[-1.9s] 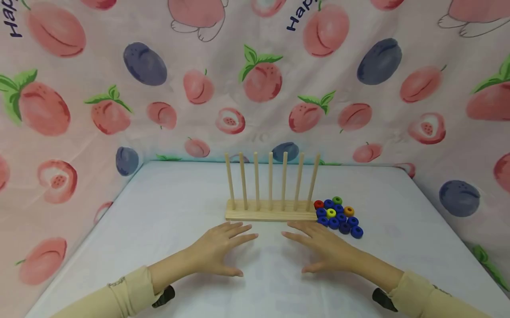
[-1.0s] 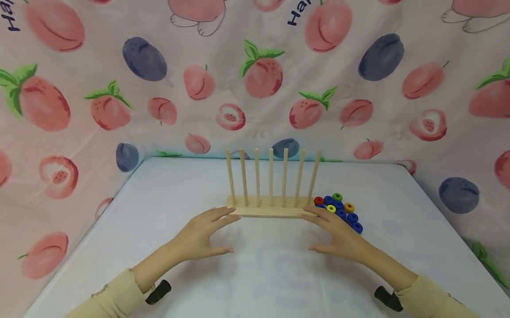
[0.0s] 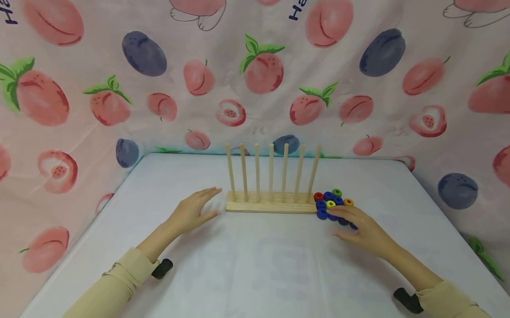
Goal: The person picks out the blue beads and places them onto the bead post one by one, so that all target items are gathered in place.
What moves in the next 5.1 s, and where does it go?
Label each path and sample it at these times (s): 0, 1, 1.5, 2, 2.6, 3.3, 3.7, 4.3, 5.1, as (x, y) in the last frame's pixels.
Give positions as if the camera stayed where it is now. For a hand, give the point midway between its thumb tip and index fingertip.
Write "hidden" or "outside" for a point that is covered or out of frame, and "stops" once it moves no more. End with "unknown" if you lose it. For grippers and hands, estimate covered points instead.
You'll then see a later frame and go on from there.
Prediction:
blue ring bead: (357, 224) (357, 224) (357, 224) (356, 225) (357, 224) (356, 224) (355, 221) (341, 212) (310, 203)
left hand: (223, 200) (235, 200) stops
right hand: (332, 223) (355, 216) (359, 222) (358, 226) (356, 225) (355, 225) (354, 223) (341, 214) (311, 202)

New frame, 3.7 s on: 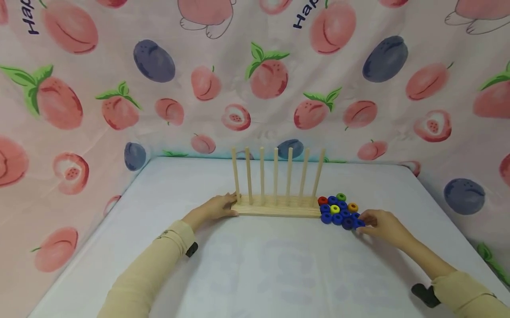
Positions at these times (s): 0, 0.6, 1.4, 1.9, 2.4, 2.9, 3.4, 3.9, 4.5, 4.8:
blue ring bead: (359, 224) (346, 216) (315, 206) (301, 203) (286, 202) (278, 191) (268, 181) (263, 169) (256, 158) (252, 155)
right hand: (358, 226) (345, 217) (315, 205) (301, 202) (287, 201) (278, 191) (268, 182) (264, 171) (257, 160) (255, 156)

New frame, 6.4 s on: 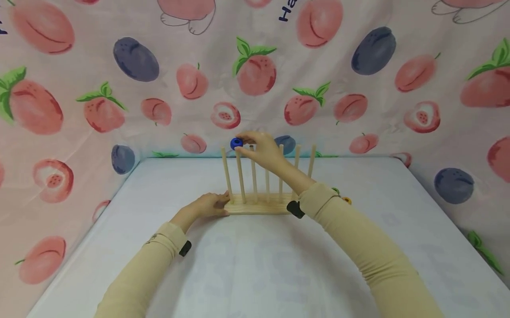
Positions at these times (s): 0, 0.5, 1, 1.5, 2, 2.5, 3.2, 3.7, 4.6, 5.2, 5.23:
blue ring bead: (237, 143) (237, 146) (243, 201) stops
right hand: (237, 144) (236, 145) (236, 145) (237, 146) (242, 143) (250, 144) (269, 144) (285, 158) (321, 177) (342, 189) (343, 190)

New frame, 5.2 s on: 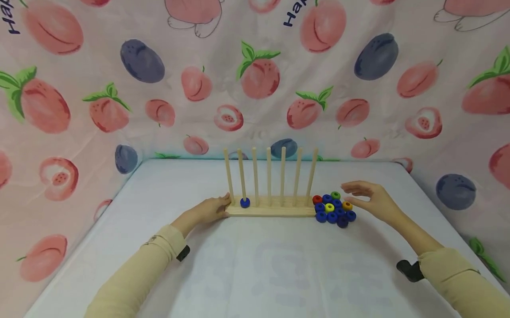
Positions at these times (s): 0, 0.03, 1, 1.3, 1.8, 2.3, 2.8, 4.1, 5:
blue ring bead: (351, 216) (351, 216) (351, 216) (351, 216) (351, 216) (349, 215) (349, 216) (347, 210) (321, 208)
right hand: (343, 193) (344, 194) (358, 206) (356, 211) (354, 214) (350, 215) (351, 218) (347, 210) (325, 208)

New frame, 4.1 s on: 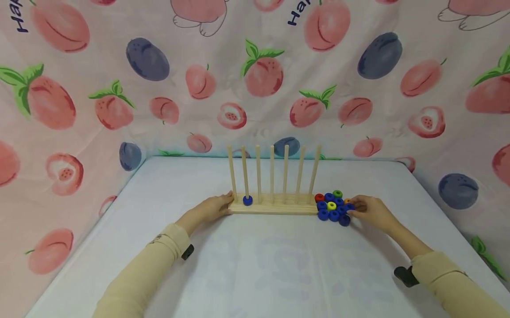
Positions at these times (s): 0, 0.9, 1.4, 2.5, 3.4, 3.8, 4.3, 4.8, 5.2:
blue ring bead: (350, 208) (323, 206) (307, 207) (279, 200) (265, 192) (262, 186) (256, 176) (250, 167) (247, 160)
right hand: (349, 208) (327, 206) (308, 208) (279, 200) (265, 192) (262, 186) (258, 176) (252, 167) (250, 161)

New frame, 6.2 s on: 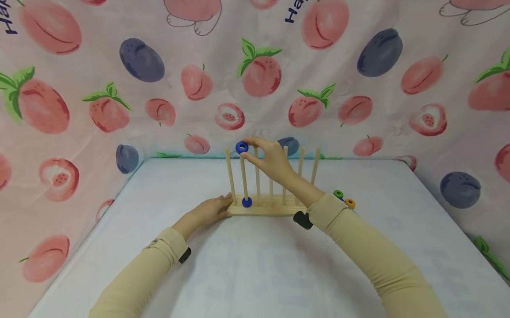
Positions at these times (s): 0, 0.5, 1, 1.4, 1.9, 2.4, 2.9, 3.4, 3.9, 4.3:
blue ring bead: (241, 148) (240, 146) (246, 196) stops
right hand: (243, 148) (242, 144) (240, 144) (241, 147) (242, 147) (248, 149) (254, 157) (266, 171) (284, 184) (299, 187)

